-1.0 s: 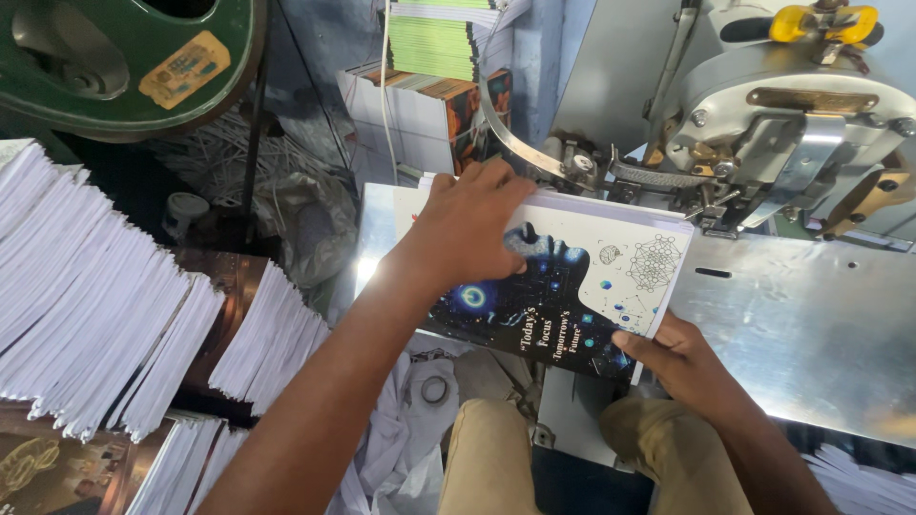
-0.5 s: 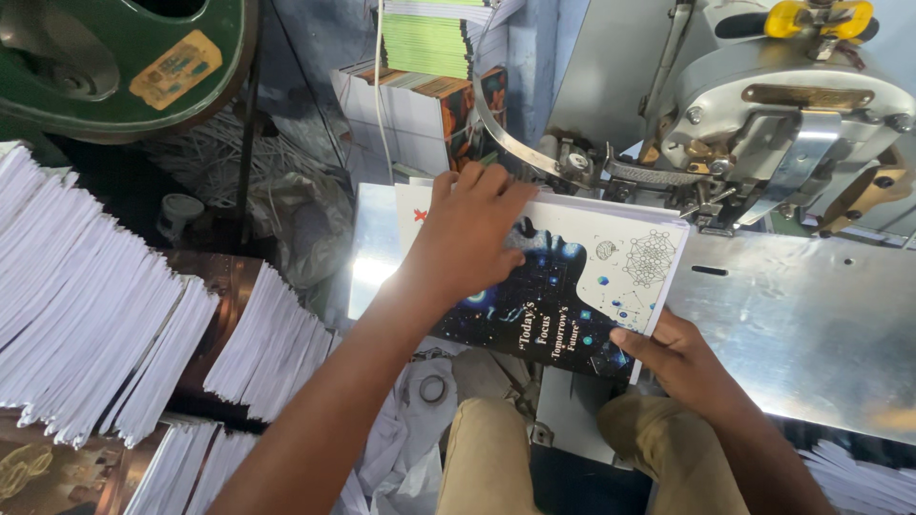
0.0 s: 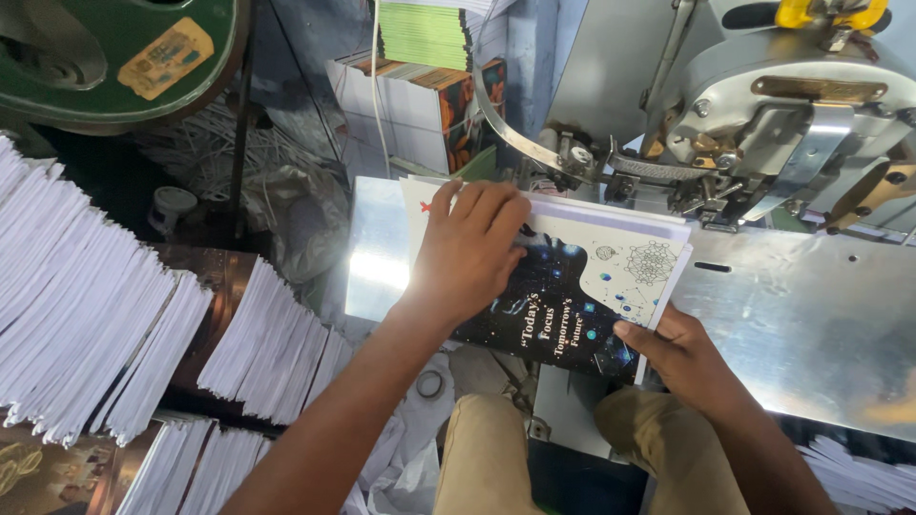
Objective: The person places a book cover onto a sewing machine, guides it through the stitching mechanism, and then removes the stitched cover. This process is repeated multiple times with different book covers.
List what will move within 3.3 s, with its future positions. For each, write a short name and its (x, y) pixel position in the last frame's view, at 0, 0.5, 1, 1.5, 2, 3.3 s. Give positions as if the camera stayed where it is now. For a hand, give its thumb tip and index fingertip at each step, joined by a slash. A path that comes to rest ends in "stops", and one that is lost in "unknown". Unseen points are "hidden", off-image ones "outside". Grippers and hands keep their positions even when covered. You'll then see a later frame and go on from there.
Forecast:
notebook with blue face cover: (535, 279) (531, 280) (526, 285) (528, 285) (529, 284) (426, 292)
left hand: (520, 257)/(526, 208) (513, 247)/(504, 193) (420, 240)/(407, 201) (421, 288)/(428, 276) (430, 338)/(430, 299) (330, 345)/(330, 319)
right hand: (623, 331)/(612, 306) (622, 325)/(608, 300) (623, 327)/(608, 297) (626, 327)/(612, 296) (630, 323)/(613, 296) (557, 416)/(538, 394)

